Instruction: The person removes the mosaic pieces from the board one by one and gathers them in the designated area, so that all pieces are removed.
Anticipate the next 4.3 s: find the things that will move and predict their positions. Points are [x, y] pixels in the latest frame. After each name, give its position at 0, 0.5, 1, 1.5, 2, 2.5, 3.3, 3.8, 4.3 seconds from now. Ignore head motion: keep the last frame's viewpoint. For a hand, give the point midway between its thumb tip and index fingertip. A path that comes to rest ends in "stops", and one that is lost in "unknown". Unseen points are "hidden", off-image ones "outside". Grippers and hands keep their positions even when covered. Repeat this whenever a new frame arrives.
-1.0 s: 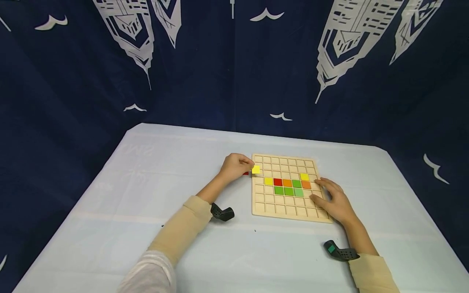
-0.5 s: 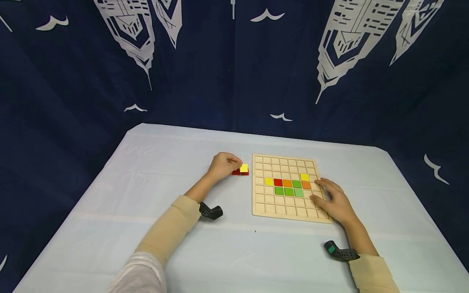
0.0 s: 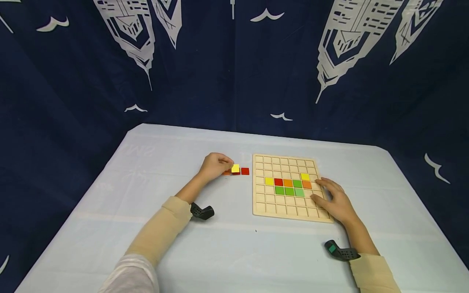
yellow square tile: [235, 168] [226, 168] [217, 169] stops
left hand: [238, 164] [228, 164] [220, 165] [223, 166] [223, 166] [238, 163] [266, 164] [279, 167] [292, 173]

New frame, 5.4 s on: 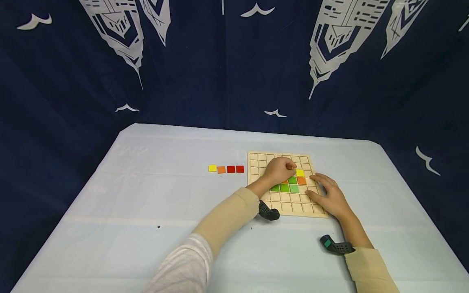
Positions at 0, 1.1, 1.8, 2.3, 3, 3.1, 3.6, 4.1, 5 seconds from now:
yellow square tile: [300, 173] [300, 173] [301, 172] [297, 171] [281, 171] [279, 171] [270, 170] [262, 166] [242, 166]
left hand: [301, 170] [304, 172] [304, 169] [299, 167] [284, 166] [281, 166] [273, 166] [264, 163] [245, 162]

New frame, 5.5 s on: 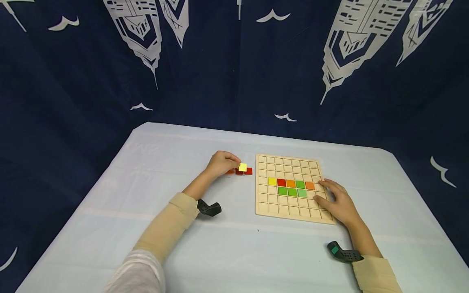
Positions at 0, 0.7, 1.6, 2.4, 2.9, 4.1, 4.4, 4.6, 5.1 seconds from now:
yellow square tile: [243, 167] [227, 167] [212, 167] stops
left hand: [245, 163] [228, 163] [214, 163] [216, 165] [220, 162] [250, 167] [257, 169] [261, 170] [271, 175]

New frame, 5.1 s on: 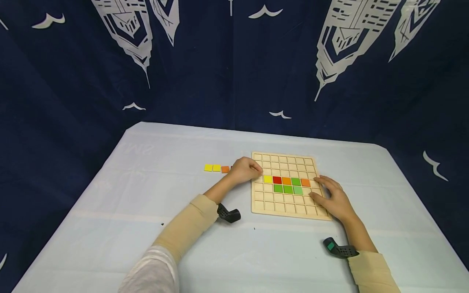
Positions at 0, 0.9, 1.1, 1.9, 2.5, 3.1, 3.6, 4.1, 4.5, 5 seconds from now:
yellow square tile: [267, 179] [267, 179] [267, 179] [269, 179] [264, 176] [253, 178] [247, 179] stops
left hand: [266, 173] [271, 179] [272, 179] [272, 177] [267, 173] [256, 175] [250, 176] [249, 175] [249, 174] [256, 173]

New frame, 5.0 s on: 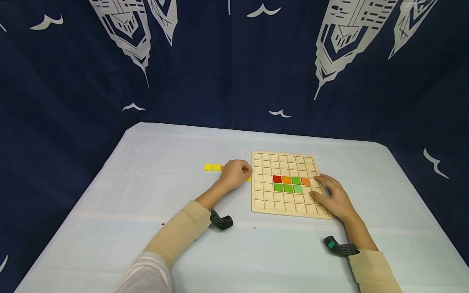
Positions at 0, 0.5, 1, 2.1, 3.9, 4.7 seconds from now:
red square tile: [277, 179] [277, 179] [277, 179] [277, 179] [273, 176] [257, 178]
left hand: [256, 172] [265, 174] [273, 176] [280, 178] [277, 173] [261, 173]

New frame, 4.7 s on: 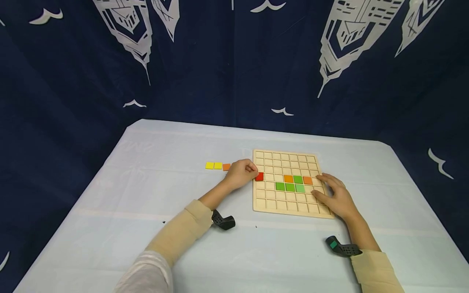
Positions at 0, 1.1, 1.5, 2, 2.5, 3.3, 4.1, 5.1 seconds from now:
red square tile: [259, 177] [243, 176] [240, 177] stops
left hand: [263, 172] [247, 172] [243, 173] [242, 172] [242, 173] [252, 170] [272, 170] [288, 176]

